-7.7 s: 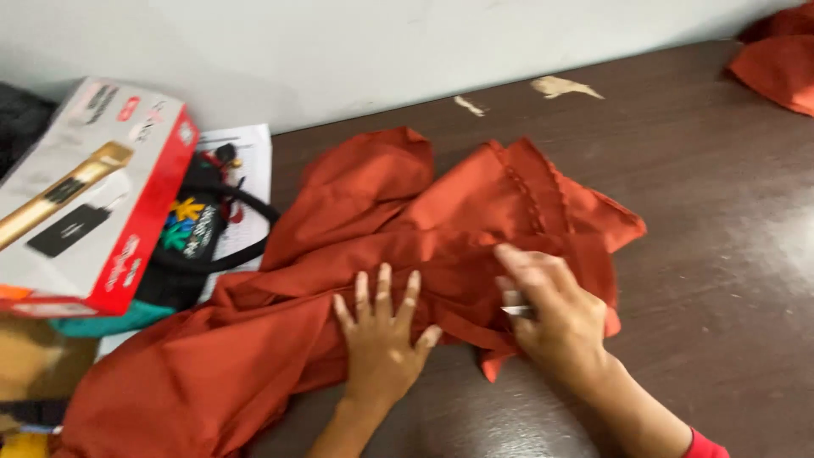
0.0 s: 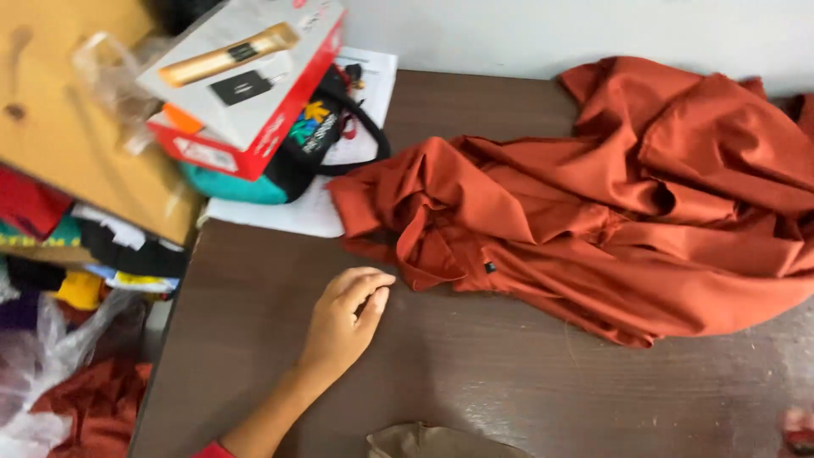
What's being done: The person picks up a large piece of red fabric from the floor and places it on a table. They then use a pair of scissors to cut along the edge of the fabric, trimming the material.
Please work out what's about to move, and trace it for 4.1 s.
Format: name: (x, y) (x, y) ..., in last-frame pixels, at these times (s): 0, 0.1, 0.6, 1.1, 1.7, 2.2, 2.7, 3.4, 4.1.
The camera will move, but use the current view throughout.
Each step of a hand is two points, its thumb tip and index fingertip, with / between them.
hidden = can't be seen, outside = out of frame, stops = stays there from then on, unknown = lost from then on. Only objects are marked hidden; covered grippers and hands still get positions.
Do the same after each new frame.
large rust-red garment: (610, 229) (610, 229) (614, 224) (568, 237) (545, 229) (512, 223) (577, 258) (599, 270) (603, 322)
small metal thread snips: hidden (747, 416) (545, 313) (638, 325) (413, 210) hidden hidden outside hidden
left hand: (385, 295)/(395, 287) (391, 287)/(399, 276) (409, 283)/(399, 269) (256, 254)/(224, 248) (258, 247)/(208, 236) (277, 248)/(250, 233) (308, 257)/(260, 228) (454, 295)/(440, 237) (415, 301)/(414, 260)

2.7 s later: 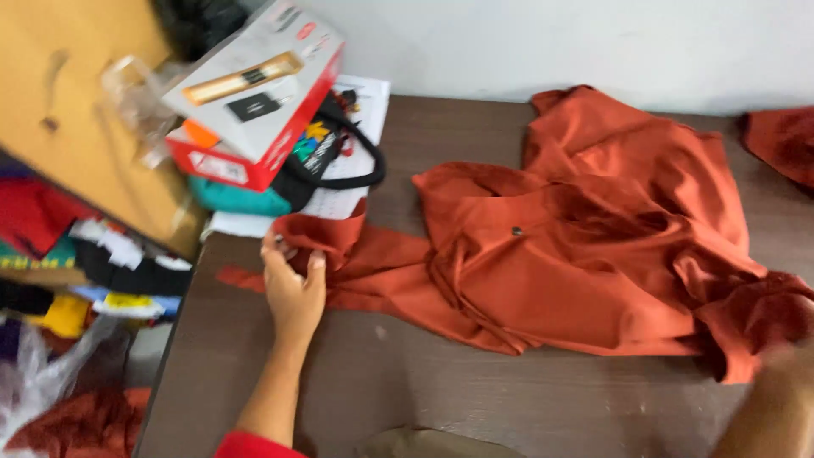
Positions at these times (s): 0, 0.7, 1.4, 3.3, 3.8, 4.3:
large rust-red garment: (566, 248) (587, 258) (589, 298) outside (551, 195) (563, 196)
small metal thread snips: hidden outside hidden hidden (672, 353) (673, 357)
left hand: (320, 255)/(276, 229) (455, 287)/(440, 234) (419, 289)/(417, 250) outside (367, 266)/(365, 246) (455, 298)/(458, 289)
right hand: (747, 279)/(779, 254) (761, 303)/(745, 296) outside unknown

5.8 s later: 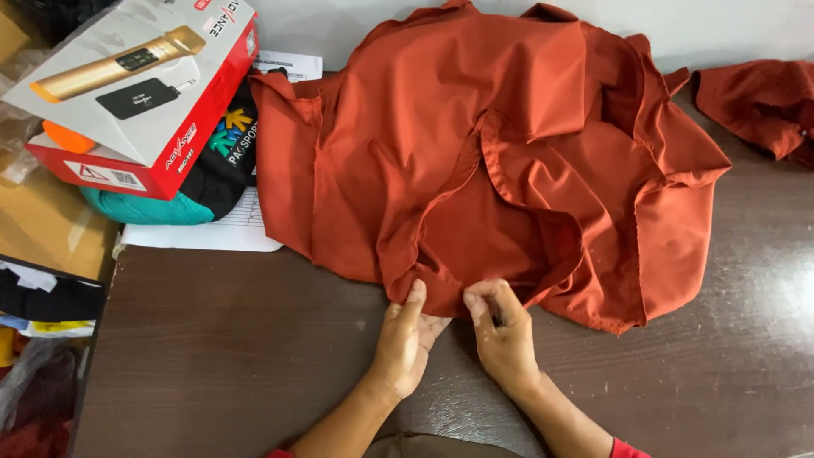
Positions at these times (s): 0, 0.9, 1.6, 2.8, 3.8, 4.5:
large rust-red garment: (483, 172) (488, 168) (467, 167) (474, 169) (481, 175) (480, 172)
small metal thread snips: (493, 312) (499, 296) (471, 348) (474, 306) (465, 383) (491, 313)
left hand: (422, 283)/(439, 277) (417, 281)/(423, 288) (425, 281)/(400, 319) (428, 285)/(404, 320) (408, 292)/(417, 287) (442, 297)/(439, 272)
right hand: (468, 297)/(466, 300) (472, 287)/(460, 279) (466, 330)/(451, 331) (462, 310)/(470, 296) (431, 377)/(457, 372) (464, 306)/(466, 292)

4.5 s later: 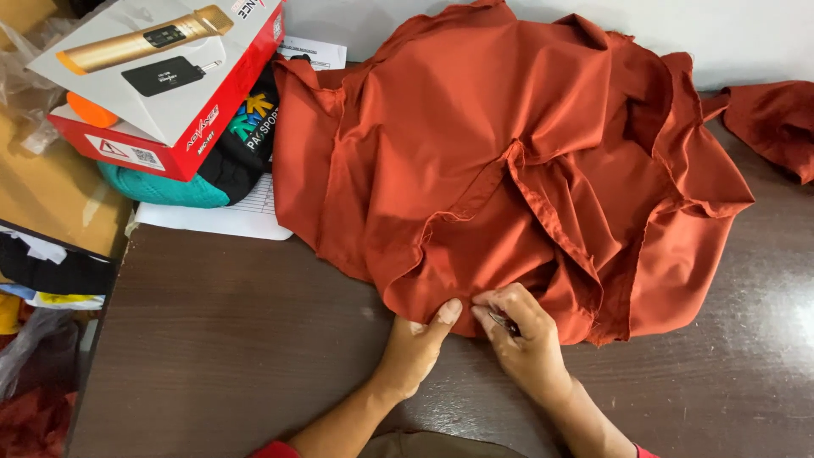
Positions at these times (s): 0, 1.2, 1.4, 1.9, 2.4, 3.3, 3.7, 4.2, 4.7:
small metal thread snips: (505, 322) (511, 299) (521, 299) (506, 315) (535, 303) (469, 395) (493, 312) stops
left hand: (456, 302)/(454, 277) (437, 288)/(440, 273) (426, 277)/(419, 297) (444, 291)/(422, 327) (420, 276)/(453, 272) (436, 286)/(409, 324) (439, 286)/(417, 321) (440, 288)/(421, 319) (445, 292)/(419, 320)
right hand: (477, 312)/(480, 299) (490, 308)/(497, 300) (490, 300)/(491, 289) (487, 304)/(484, 290) (498, 304)/(492, 307) (462, 392)/(453, 380) (484, 318)/(495, 302) stops

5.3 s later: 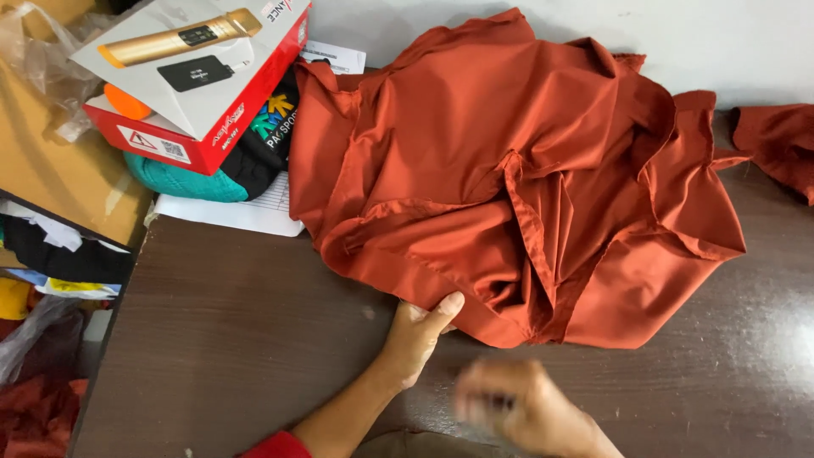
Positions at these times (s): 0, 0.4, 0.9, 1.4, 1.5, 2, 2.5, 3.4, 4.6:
small metal thread snips: (490, 402) (520, 324) (492, 347) (508, 328) (509, 328) (514, 326) (563, 355) (497, 313) (506, 377)
left hand: (457, 297)/(458, 286) (474, 314)/(471, 292) (461, 300)/(458, 295) (462, 301)/(463, 287) (464, 302)/(465, 286) (470, 307)/(465, 279) (443, 285)/(427, 284) (416, 269)/(423, 284) (460, 302)/(465, 302)
right hand: (459, 389)/(468, 394) (491, 319)/(491, 323) (471, 366)/(473, 344) (487, 335)/(493, 323) (489, 335)/(494, 324) (499, 329)/(500, 334) (510, 347)/(514, 370) (487, 322)/(488, 299) (476, 384)/(489, 386)

